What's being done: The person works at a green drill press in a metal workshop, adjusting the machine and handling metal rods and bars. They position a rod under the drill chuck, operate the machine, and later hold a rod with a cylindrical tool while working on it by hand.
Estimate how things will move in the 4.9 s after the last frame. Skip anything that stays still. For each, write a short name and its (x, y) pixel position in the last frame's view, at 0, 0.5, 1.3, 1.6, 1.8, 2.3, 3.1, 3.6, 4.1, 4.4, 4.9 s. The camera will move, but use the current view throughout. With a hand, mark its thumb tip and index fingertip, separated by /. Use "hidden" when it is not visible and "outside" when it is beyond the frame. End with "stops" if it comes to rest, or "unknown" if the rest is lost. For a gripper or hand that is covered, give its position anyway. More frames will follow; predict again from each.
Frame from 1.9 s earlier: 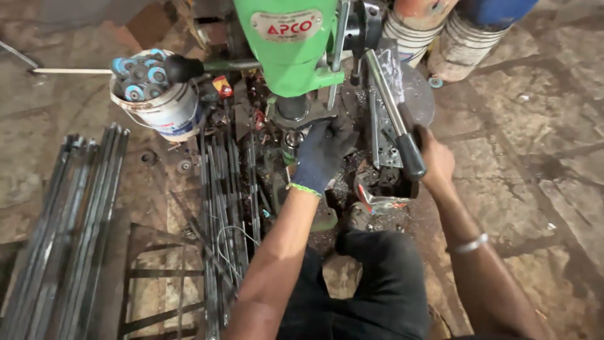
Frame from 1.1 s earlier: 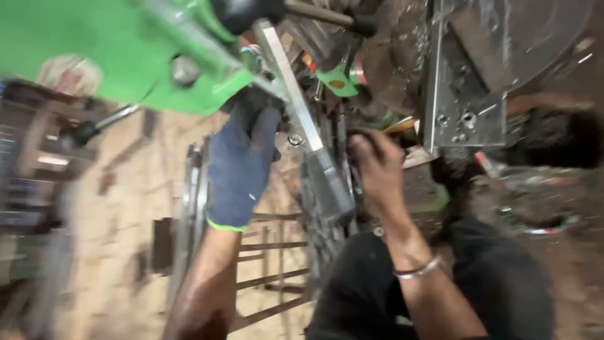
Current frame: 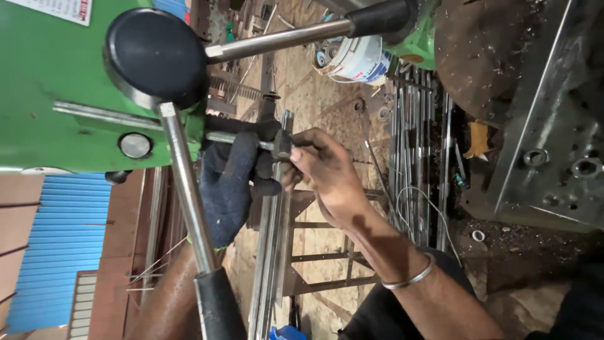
threaded steel rod: (162, 126) (230, 78) (336, 50) (318, 63) (319, 64) (308, 75) (362, 32) (352, 33) (364, 18) (345, 27) (328, 13)
left hand: (254, 140)/(272, 152) (321, 127)/(314, 111) (374, 112)/(378, 107) (361, 121)/(369, 116) (362, 124)/(366, 112) (353, 127)/(361, 114) (398, 108)/(406, 88) (389, 103)/(381, 97) (388, 92)/(389, 83) (379, 93)/(385, 85) (369, 81)/(377, 67)
right hand: (292, 153)/(288, 152) (376, 126)/(357, 132) (429, 135)/(437, 134) (435, 140)/(452, 117) (426, 142)/(442, 120) (416, 143)/(426, 129) (432, 121)/(433, 114) (434, 114)/(425, 108) (440, 109)/(424, 113) (417, 124)/(437, 95) (437, 139)/(440, 129)

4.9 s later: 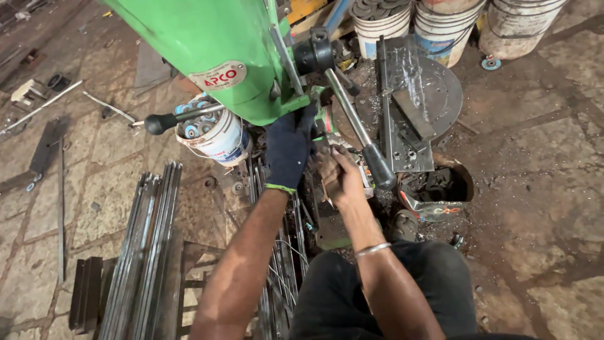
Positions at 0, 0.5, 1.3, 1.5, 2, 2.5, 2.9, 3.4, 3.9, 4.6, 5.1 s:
threaded steel rod: (288, 66) (300, 67) (313, 61) (311, 71) (322, 70) stops
chrome feed handle with black grips: (359, 128) (359, 128) (359, 128) (359, 128) (371, 128) (373, 130) (370, 128) (364, 120) (367, 120) (372, 122) (374, 124)
bent lock lever with black knob: (182, 117) (182, 117) (182, 117) (182, 117) (182, 117) (182, 117) (182, 132) (217, 108) (222, 119) (218, 123) (218, 123)
left hand: (312, 108)/(306, 104) (311, 120)/(312, 112) (323, 119)/(319, 134) (322, 124)/(320, 125) (327, 123)/(329, 133) (297, 156)/(307, 148) (182, 127)/(164, 111) (189, 61)/(186, 62) (223, 128)/(227, 117) (310, 130)/(316, 118) (310, 148)/(309, 135)
right hand: (333, 152)/(332, 147) (324, 125)/(327, 116) (420, 159)/(400, 163) (407, 154)/(402, 142) (392, 144)/(399, 145) (421, 150)/(410, 144) (364, 167)/(393, 168) (364, 163)/(389, 164) (365, 156)/(390, 160) (377, 144)/(395, 138) (391, 146)/(397, 144)

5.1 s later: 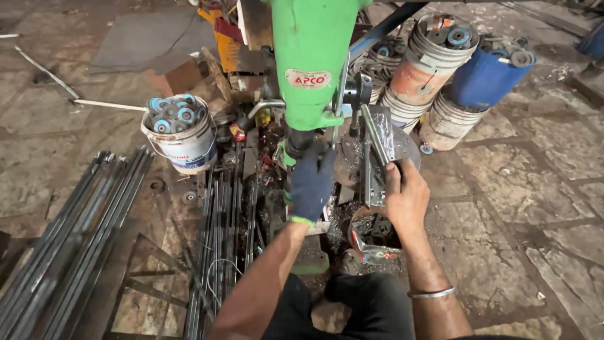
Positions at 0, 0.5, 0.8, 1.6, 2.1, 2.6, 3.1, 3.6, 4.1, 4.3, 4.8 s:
threaded steel rod: (340, 99) (339, 96) (338, 92) (314, 109) (293, 124) (308, 153) (305, 177) (303, 193) (304, 203) (303, 206) (297, 211)
chrome feed handle with black grips: (378, 147) (378, 147) (376, 145) (370, 146) (374, 147) (383, 149) (389, 139) (402, 115) (408, 101) (409, 101) (366, 146)
left hand: (334, 151)/(328, 142) (363, 97)/(340, 84) (354, 95)/(345, 95) (386, 34)/(371, 46) (308, 115)/(307, 112) (303, 143)/(305, 145) (298, 166)/(301, 163) (297, 180)/(299, 178) (300, 191)/(299, 192) (298, 193)/(299, 195) (291, 198)/(292, 191)
right hand: (393, 164)/(394, 165) (392, 163)/(392, 165) (390, 164)/(391, 163) (384, 163)/(391, 163) (388, 164)/(391, 165) (395, 164)/(396, 165) (411, 153)/(409, 149) (432, 115)/(431, 119) (440, 96)/(443, 106) (436, 94)/(442, 102) (482, 84)/(465, 99)

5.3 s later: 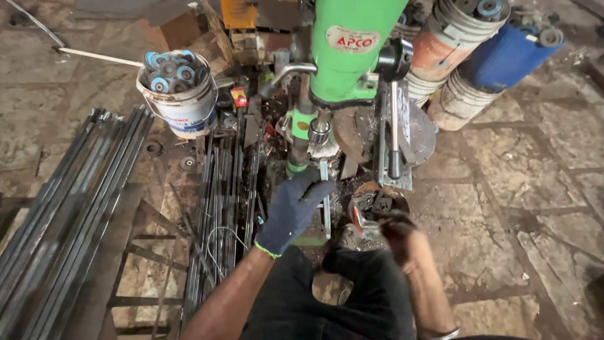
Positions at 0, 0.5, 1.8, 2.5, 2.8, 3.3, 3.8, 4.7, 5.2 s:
threaded steel rod: (326, 198) (325, 179) (280, 200) (302, 206) (309, 219) (332, 238) (327, 247) (325, 257) (324, 256)
left hand: (330, 186)/(328, 180) (316, 160)/(321, 160) (279, 194)/(288, 197) (307, 208)/(312, 207) (315, 225)/(318, 223) (337, 247)/(332, 234) (335, 255)/(334, 247) (324, 266)/(331, 255) (326, 266)/(329, 255)
right hand: (398, 219)/(395, 210) (368, 235)/(366, 227) (411, 197)/(414, 193) (407, 177)/(402, 165) (408, 166)/(408, 158) (373, 234)/(372, 219) (368, 238)/(366, 223) (370, 252)/(365, 237) (369, 251)/(366, 235)

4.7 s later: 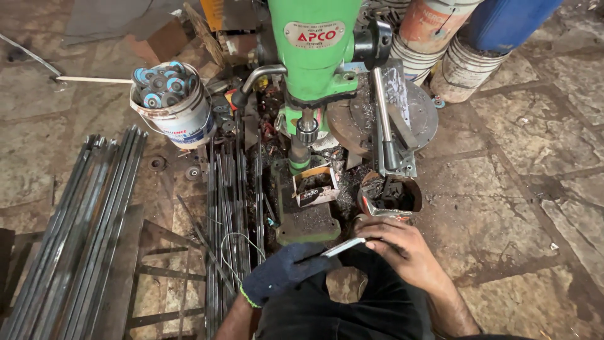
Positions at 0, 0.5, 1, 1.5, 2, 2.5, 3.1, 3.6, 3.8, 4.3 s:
threaded steel rod: (323, 256) (322, 255) (324, 258) (325, 257) (280, 198) (291, 194) (292, 202) (297, 207) (300, 207) (303, 210)
small steel nut: hidden hidden hidden hidden (373, 221) (355, 226) (344, 230) (348, 232) (349, 229) (349, 236)
left hand: (322, 266)/(329, 254) (324, 266)/(329, 253) (321, 273)/(334, 263) (316, 273)/(331, 262) (270, 190)/(284, 187) (274, 187)/(295, 179) (289, 201)/(307, 194) (292, 202)/(301, 195) (297, 203)/(310, 198) (306, 208)/(316, 204)
right hand: (366, 248)/(360, 233) (365, 247)/(360, 230) (363, 252)/(360, 236) (366, 251)/(360, 235) (376, 224)/(375, 210) (350, 235)/(354, 218) (348, 234)/(349, 225) (344, 239)/(351, 227) (345, 238)/(349, 227) (355, 230)/(350, 231)

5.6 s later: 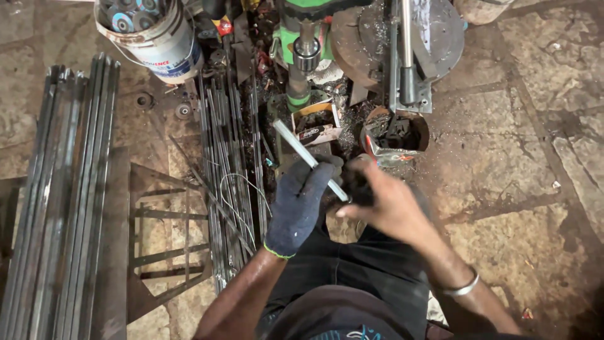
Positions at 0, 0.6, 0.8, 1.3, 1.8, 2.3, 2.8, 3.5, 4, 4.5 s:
small steel nut: (346, 199) (341, 201) (340, 200) (339, 201) (340, 197) (332, 194) (339, 197) (338, 198) (340, 196) (347, 186)
left hand: (326, 169)/(334, 164) (322, 168)/(329, 161) (321, 170)/(328, 167) (322, 170)/(330, 165) (327, 170)/(331, 164) (324, 169)/(330, 161) (329, 168)/(334, 164) (331, 170)/(339, 167) (333, 169)/(341, 166) (336, 178)/(344, 169)
right hand: (346, 208)/(358, 158) (357, 198)/(369, 158) (364, 173)/(375, 148) (351, 199)/(367, 153) (363, 182)/(365, 160) (374, 164)/(382, 148) (357, 185)/(365, 157) (366, 180)/(375, 161) (339, 207)/(347, 175) (347, 192)/(346, 176)

